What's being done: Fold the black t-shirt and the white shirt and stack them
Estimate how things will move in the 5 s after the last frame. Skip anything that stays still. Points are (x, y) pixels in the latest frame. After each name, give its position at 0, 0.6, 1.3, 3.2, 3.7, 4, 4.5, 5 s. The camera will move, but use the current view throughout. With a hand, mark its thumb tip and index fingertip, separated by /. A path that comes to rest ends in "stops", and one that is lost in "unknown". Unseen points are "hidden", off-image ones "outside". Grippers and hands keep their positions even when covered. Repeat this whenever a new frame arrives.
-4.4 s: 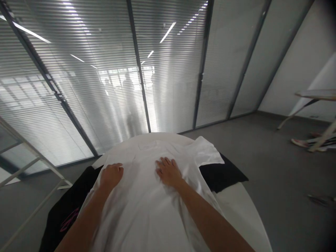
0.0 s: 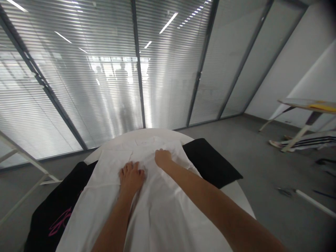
white t-shirt: (147, 190) (150, 193) (150, 196) (155, 190) (156, 189) (153, 189) (151, 189) (133, 194)
left hand: (140, 170)/(138, 163) (140, 170)/(138, 162) (140, 170)/(138, 163) (160, 150)/(162, 151) (166, 152)/(165, 151) (158, 148)/(159, 150) (152, 150)/(150, 148) (135, 143)/(133, 137)
right hand: (158, 155)/(157, 155) (171, 165)/(171, 157) (187, 163)/(189, 160) (170, 163)/(166, 153) (168, 172)/(163, 159) (169, 175)/(164, 164) (187, 189)/(181, 186) (155, 215)/(145, 206)

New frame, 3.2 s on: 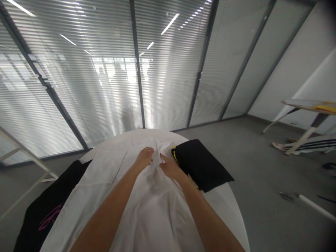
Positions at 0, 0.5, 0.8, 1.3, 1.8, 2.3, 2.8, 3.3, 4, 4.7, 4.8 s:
white t-shirt: (144, 190) (147, 189) (143, 189) (140, 189) (120, 193) (109, 188) (111, 194) (106, 200) (109, 203) (120, 202) (122, 201)
left hand: (152, 151)/(154, 152) (159, 153)/(158, 152) (151, 149)/(153, 151) (145, 150)/(143, 149) (127, 143)/(127, 137) (99, 149)/(100, 143) (99, 150)/(102, 148) (99, 158)/(95, 160) (98, 158)/(102, 153) (107, 153)/(109, 151) (111, 152)/(113, 149)
right hand: (162, 164)/(159, 154) (158, 173)/(155, 160) (158, 176)/(156, 165) (174, 190)/(169, 187) (135, 214)/(128, 205) (73, 235)/(74, 219) unknown

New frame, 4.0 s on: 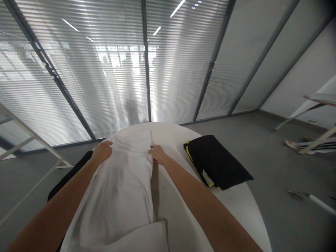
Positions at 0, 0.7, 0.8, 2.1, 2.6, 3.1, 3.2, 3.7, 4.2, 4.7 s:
white t-shirt: (123, 193) (133, 192) (136, 192) (154, 182) (160, 191) (165, 199) (166, 201) (171, 208) (176, 216) (179, 233)
left hand: (111, 149)/(113, 144) (119, 145)/(120, 143) (123, 144)/(124, 141) (141, 161)/(136, 159) (148, 172)/(149, 167) (141, 182)/(139, 171) (141, 190)/(138, 178) (136, 229)/(140, 212) unknown
right hand: (148, 153)/(147, 149) (157, 147)/(156, 142) (160, 144)/(158, 139) (171, 153)/(173, 153) (182, 174)/(187, 178) unknown

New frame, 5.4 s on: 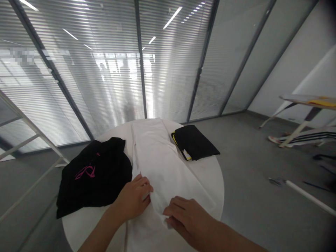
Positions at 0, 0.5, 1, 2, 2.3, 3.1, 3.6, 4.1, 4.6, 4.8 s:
white t-shirt: (165, 178) (162, 181) (159, 183) (157, 186) (157, 186) (153, 171) (153, 163) (153, 160) (152, 156) (150, 155)
left hand: (148, 195)/(153, 193) (126, 228)/(146, 217) (115, 233)/(139, 218) unknown
right hand: (169, 222)/(165, 221) (145, 249)/(142, 238) (208, 224)/(192, 209) (203, 223)/(192, 222) (166, 166)/(162, 161) (158, 151)/(158, 144) (159, 143)/(159, 140) (158, 147)/(158, 141) (161, 129)/(163, 126) (163, 130)/(164, 126)

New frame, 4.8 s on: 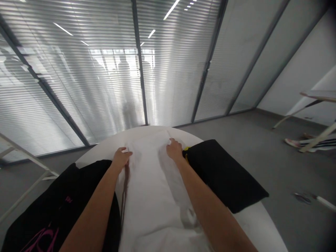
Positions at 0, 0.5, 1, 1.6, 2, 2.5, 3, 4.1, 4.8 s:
white t-shirt: (153, 189) (155, 192) (155, 192) (155, 187) (155, 187) (154, 186) (154, 187) (158, 202) (159, 206)
left hand: (133, 153)/(128, 149) (132, 152)/(128, 146) (133, 149)/(132, 148) (133, 145)/(134, 140) (132, 144)/(132, 140) (125, 146)/(125, 139) (126, 147)/(126, 140) (122, 176)/(131, 175) (135, 161)/(137, 163)
right hand: (169, 146)/(170, 139) (165, 141)/(166, 139) (168, 138)/(167, 141) (174, 129)/(173, 125) (173, 126)/(171, 124) (169, 126)/(168, 123) (170, 127)/(166, 125) (178, 162)/(173, 164) (166, 154)/(161, 154)

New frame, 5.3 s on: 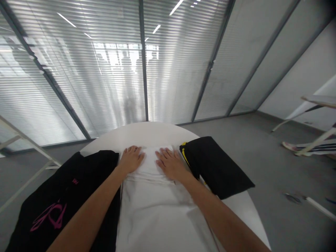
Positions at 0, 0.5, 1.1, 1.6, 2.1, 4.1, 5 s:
white t-shirt: (158, 200) (155, 197) (154, 192) (156, 191) (155, 190) (154, 195) (152, 195)
left hand: (144, 154)/(143, 149) (135, 150)/(132, 148) (127, 152)/(126, 154) (126, 147)/(127, 149) (128, 154)/(129, 152) (124, 147)/(124, 146) (115, 141)/(116, 137)
right hand: (159, 161)/(157, 153) (161, 152)/(161, 144) (166, 151)/(169, 143) (172, 147)/(171, 142) (170, 148)/(169, 143) (169, 139)/(170, 135) (170, 141)/(168, 135)

